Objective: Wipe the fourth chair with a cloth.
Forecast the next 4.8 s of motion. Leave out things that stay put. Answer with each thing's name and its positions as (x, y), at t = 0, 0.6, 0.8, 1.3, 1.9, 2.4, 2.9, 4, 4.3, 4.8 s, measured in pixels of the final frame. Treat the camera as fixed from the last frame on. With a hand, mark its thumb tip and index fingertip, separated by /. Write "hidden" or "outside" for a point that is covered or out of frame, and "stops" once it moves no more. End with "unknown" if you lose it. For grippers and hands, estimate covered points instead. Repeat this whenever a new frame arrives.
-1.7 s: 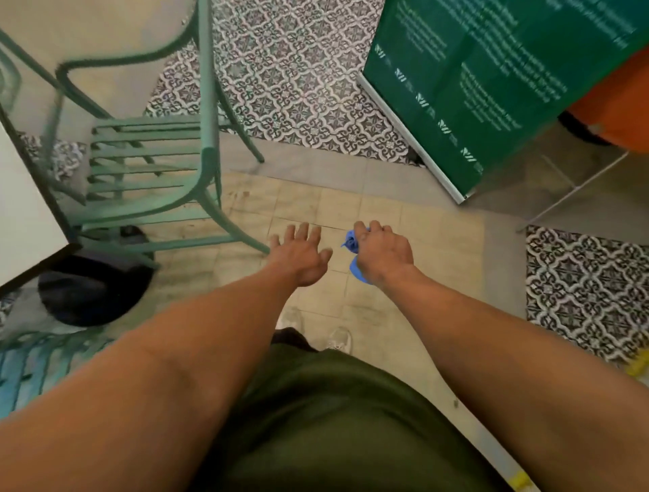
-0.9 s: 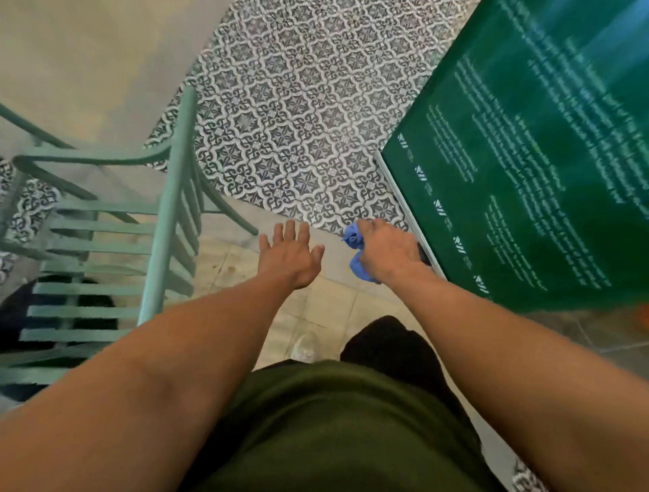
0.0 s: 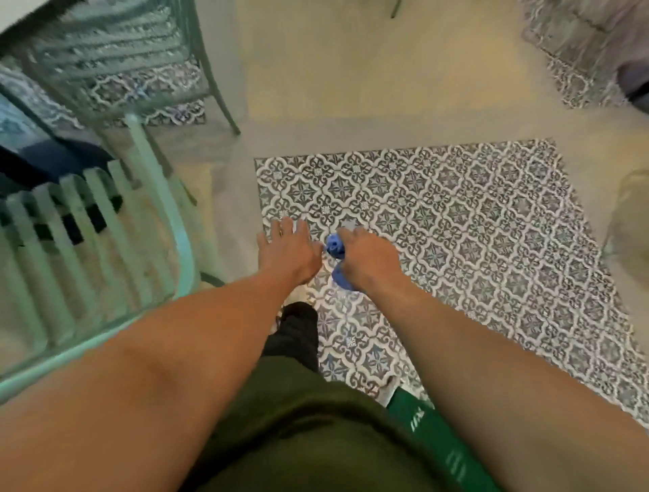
blue cloth: (338, 260) (107, 125) (58, 153) (29, 193) (27, 273) (23, 224) (88, 313) (71, 183) (111, 277) (96, 181)
left hand: (317, 241)/(299, 219) (110, 153)/(80, 164) (68, 187)/(42, 211) (88, 225)/(71, 253) (128, 268)/(112, 288) (130, 269)/(113, 288) (136, 270)/(119, 289) (141, 267)/(115, 295) (142, 282)/(115, 302) (156, 276)/(123, 291)
right hand: (341, 261)/(343, 233) (125, 119)/(96, 114) (73, 145)/(42, 145) (28, 185)/(7, 193) (38, 273)/(8, 273) (36, 217)/(18, 221) (117, 300)/(103, 317) (68, 180)/(72, 169) (136, 275)/(131, 281) (105, 184)/(97, 183)

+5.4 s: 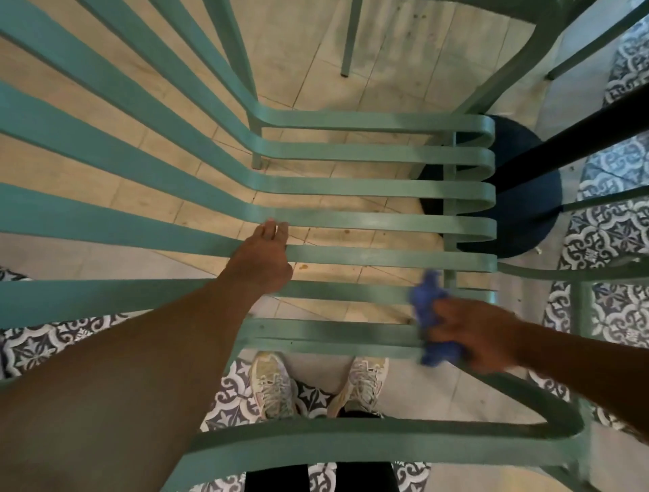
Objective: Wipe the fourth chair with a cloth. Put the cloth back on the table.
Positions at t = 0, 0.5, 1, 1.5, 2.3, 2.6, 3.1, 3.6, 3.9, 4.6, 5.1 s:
blue cloth: (431, 319) (285, 293) (287, 301) (336, 299) (436, 220) (346, 175) (379, 213) (375, 299) (451, 354) outside outside
left hand: (284, 260)/(283, 216) (279, 248)/(281, 216) (283, 256)/(280, 220) (281, 256)/(280, 218) (293, 269)/(280, 218) (293, 271)/(280, 220) (309, 268)/(297, 238) (383, 310)/(368, 293) (474, 392)/(517, 353) unknown
right hand: (452, 357)/(428, 346) (246, 322)/(246, 311) (277, 345)/(271, 333) (357, 299)/(370, 283) (491, 185)/(503, 191) (278, 183)/(281, 148) (399, 194)/(390, 186) (389, 308)/(389, 307) (554, 417)/(548, 326) unknown

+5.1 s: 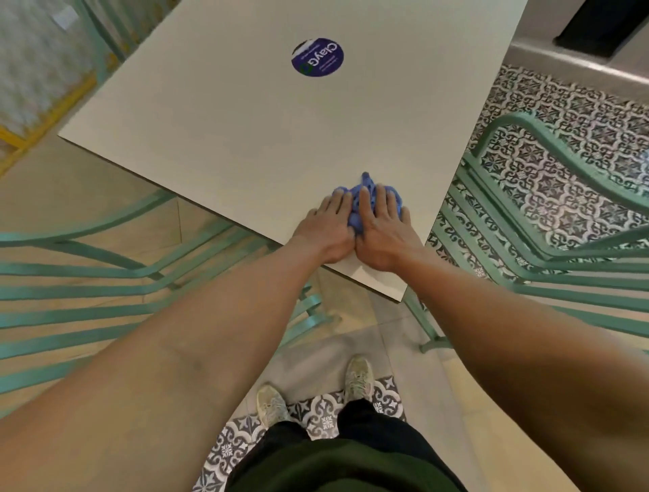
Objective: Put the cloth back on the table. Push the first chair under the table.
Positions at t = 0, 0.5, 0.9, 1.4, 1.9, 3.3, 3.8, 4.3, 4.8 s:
green slatted armchair: (162, 289) (162, 289) (162, 289) (162, 289) (162, 289) (162, 289) (165, 303) (141, 315) (148, 310)
left hand: (351, 222)/(348, 189) (324, 238)/(326, 198) (238, 291)/(219, 264) (87, 463)/(73, 429) outside outside outside outside outside
right hand: (355, 228)/(366, 187) (352, 234)/(362, 189) (243, 290)/(232, 244) (130, 442)/(149, 397) outside/(32, 423) outside outside outside outside

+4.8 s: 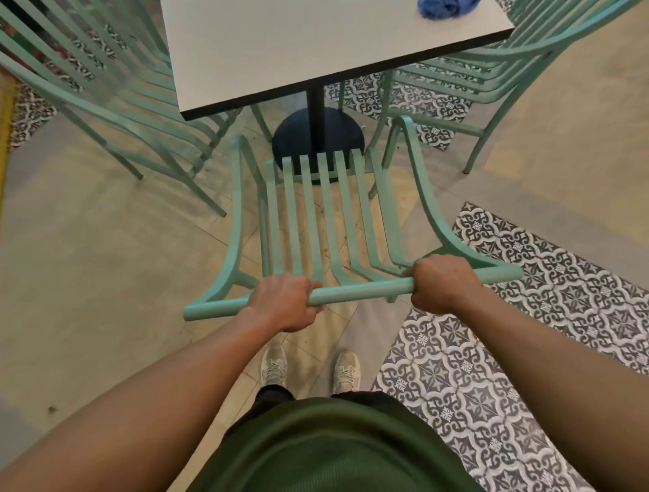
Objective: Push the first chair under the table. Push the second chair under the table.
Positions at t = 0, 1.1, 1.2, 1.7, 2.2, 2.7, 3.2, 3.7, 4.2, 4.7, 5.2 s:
green slatted armchair: (330, 233) (324, 177) (324, 176) (322, 175) (445, 120) stops
green slatted armchair: (472, 71) (472, 71) (472, 71) (472, 71) (472, 71) (472, 71) (472, 71) (472, 71) (472, 71) (472, 71) (497, 23)
left hand: (326, 298)/(327, 279) (318, 207)/(308, 204) (318, 207)/(308, 203) (316, 208)/(314, 193) (363, 304)/(368, 268) (536, 266)/(522, 242) (647, 196)/(621, 178) outside outside outside outside
right hand: (412, 289)/(399, 279) (395, 194)/(395, 191) (395, 194)/(395, 192) (395, 193)/(395, 186) (407, 282)/(436, 261) (561, 282)/(585, 280) outside outside outside outside outside

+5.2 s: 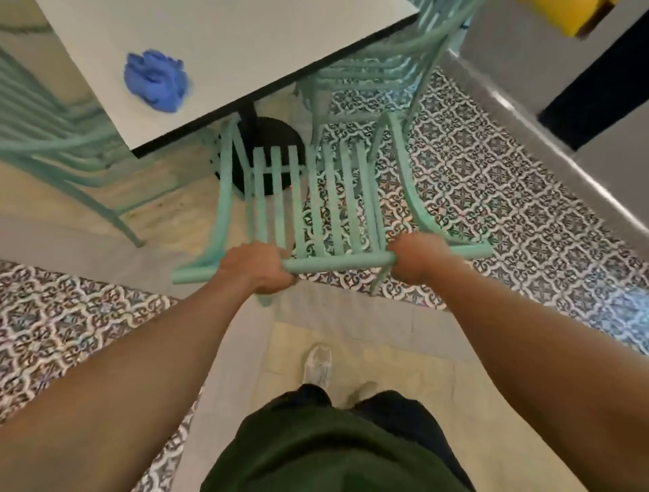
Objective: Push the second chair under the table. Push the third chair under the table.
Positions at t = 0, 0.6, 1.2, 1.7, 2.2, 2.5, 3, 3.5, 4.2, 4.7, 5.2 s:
green slatted armchair: (316, 213) (337, 243) (328, 236) (308, 209) (296, 191) (292, 186) (292, 185) (297, 179) stops
left hand: (299, 278)/(285, 262) (389, 317)/(361, 316) (406, 296)/(373, 296) (374, 256)/(345, 260) (352, 225)/(323, 235) (346, 217)/(318, 223) (344, 217)/(316, 221) (410, 270)/(397, 230) (560, 199)/(523, 199) (581, 118)/(548, 120) (566, 25)/(534, 33)
right hand: (395, 267)/(393, 263) (467, 276)/(457, 271) (471, 245)/(457, 241) (435, 209)/(433, 202) (413, 182)/(420, 173) (409, 172)/(414, 165) (407, 173)/(414, 165) (443, 236)/(452, 203) (591, 204)/(590, 202) (609, 118)/(608, 117) (586, 20)/(582, 15)

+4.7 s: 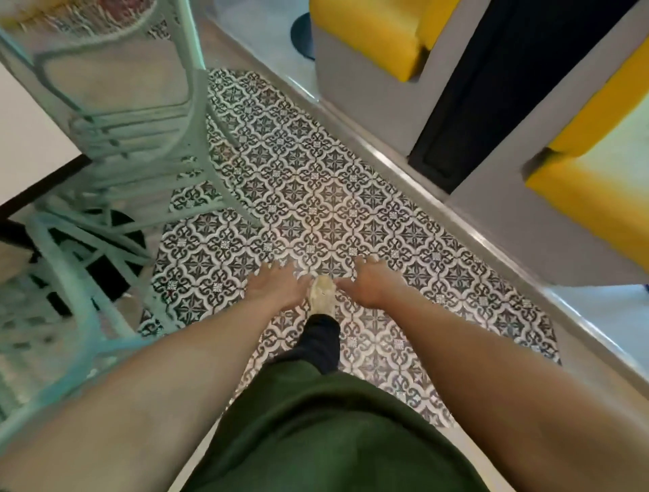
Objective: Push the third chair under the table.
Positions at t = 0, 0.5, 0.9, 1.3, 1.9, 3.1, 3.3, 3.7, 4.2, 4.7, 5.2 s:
green slatted armchair: (137, 137) (137, 137) (137, 137) (137, 137) (137, 137) (180, 61) (169, 55) (146, 49) (122, 35) (120, 16) outside
left hand: (309, 275)/(290, 265) (299, 134)/(278, 139) (287, 74)/(263, 92) outside (195, 4)/(135, 12) outside/(230, 12) outside/(219, 6) outside/(193, 14) (167, 5)/(172, 23) (167, 4)/(166, 22) outside
right hand: (336, 277)/(358, 256) (314, 130)/(327, 112) (303, 68)/(302, 57) outside outside outside outside outside outside outside outside

